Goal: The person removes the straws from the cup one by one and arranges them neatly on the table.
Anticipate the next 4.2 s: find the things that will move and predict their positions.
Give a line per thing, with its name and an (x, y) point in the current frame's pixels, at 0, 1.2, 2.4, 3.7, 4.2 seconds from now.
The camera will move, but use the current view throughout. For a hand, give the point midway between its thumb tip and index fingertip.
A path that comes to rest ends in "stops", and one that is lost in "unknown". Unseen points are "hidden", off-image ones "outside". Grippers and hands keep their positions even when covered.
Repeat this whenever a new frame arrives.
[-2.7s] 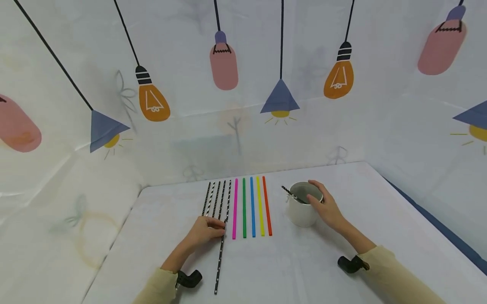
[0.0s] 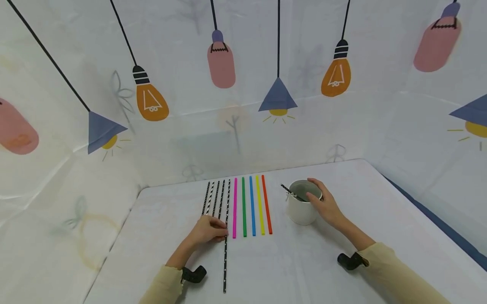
black patterned straw: (294, 195) (294, 195) (290, 191) (235, 229) (221, 240)
left hand: (227, 234) (276, 194) (276, 180) (234, 202) (221, 216)

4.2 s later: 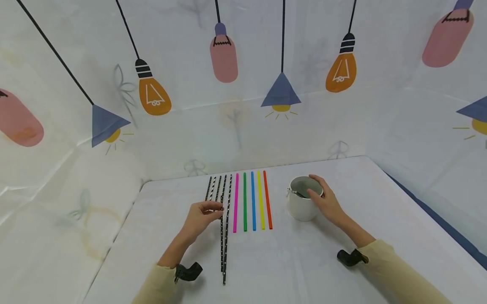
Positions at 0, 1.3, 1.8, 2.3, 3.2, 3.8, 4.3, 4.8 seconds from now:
black patterned straw: (222, 235) (217, 246) (216, 247) (215, 247) (213, 248) (214, 249) (216, 251) (211, 247)
left hand: (222, 212) (220, 229) (220, 230) (219, 230) (219, 232) (220, 232) (220, 231) (216, 222)

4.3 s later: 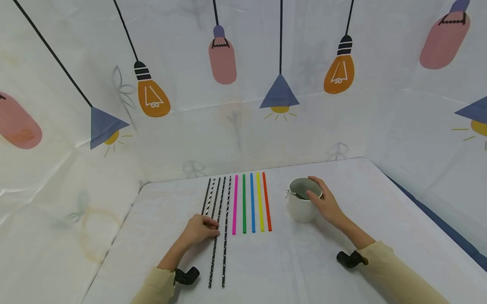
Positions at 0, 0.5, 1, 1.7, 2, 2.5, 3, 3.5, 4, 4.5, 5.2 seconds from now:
black patterned straw: hidden hidden hidden (296, 196) (296, 196) (296, 196) (266, 176) (213, 199) (197, 222) (198, 243) (202, 251)
left hand: (219, 233) (215, 223) (252, 206) (288, 197) (293, 195) (297, 194) (250, 169) (209, 178) (198, 197) (203, 216) (207, 231)

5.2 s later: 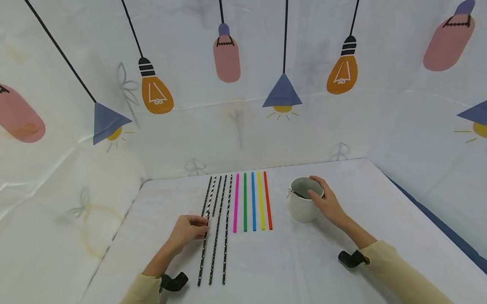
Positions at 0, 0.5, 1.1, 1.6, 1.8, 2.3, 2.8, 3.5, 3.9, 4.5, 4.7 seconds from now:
left hand: (208, 229) (211, 231) (211, 233) (212, 232) (212, 233) (212, 232) (210, 231) (247, 204) (286, 196) (300, 190) (296, 189)

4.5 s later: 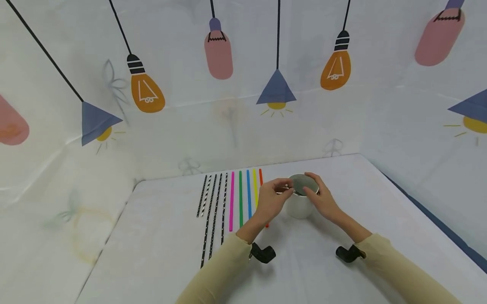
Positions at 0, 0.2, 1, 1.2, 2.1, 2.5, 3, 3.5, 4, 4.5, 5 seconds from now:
black patterned straw: (295, 192) (294, 190) (266, 180) (256, 183) (201, 233) (189, 248) (187, 255) stops
left hand: (295, 187) (291, 186) (254, 165) (244, 164) (204, 206) (194, 222) (195, 231) (198, 232) stops

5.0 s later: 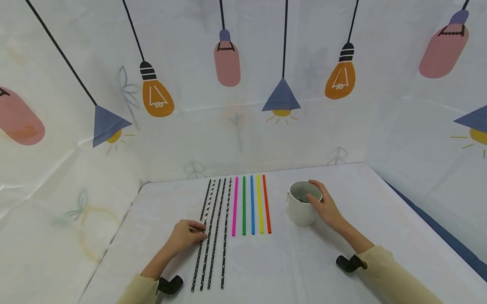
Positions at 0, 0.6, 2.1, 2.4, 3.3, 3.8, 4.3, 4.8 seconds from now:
black patterned straw: hidden (301, 200) (301, 200) (301, 200) (301, 200) (302, 199) (299, 194) (264, 172)
left hand: (205, 235) (205, 235) (222, 209) (254, 204) (304, 199) (311, 200) (297, 187) (254, 165)

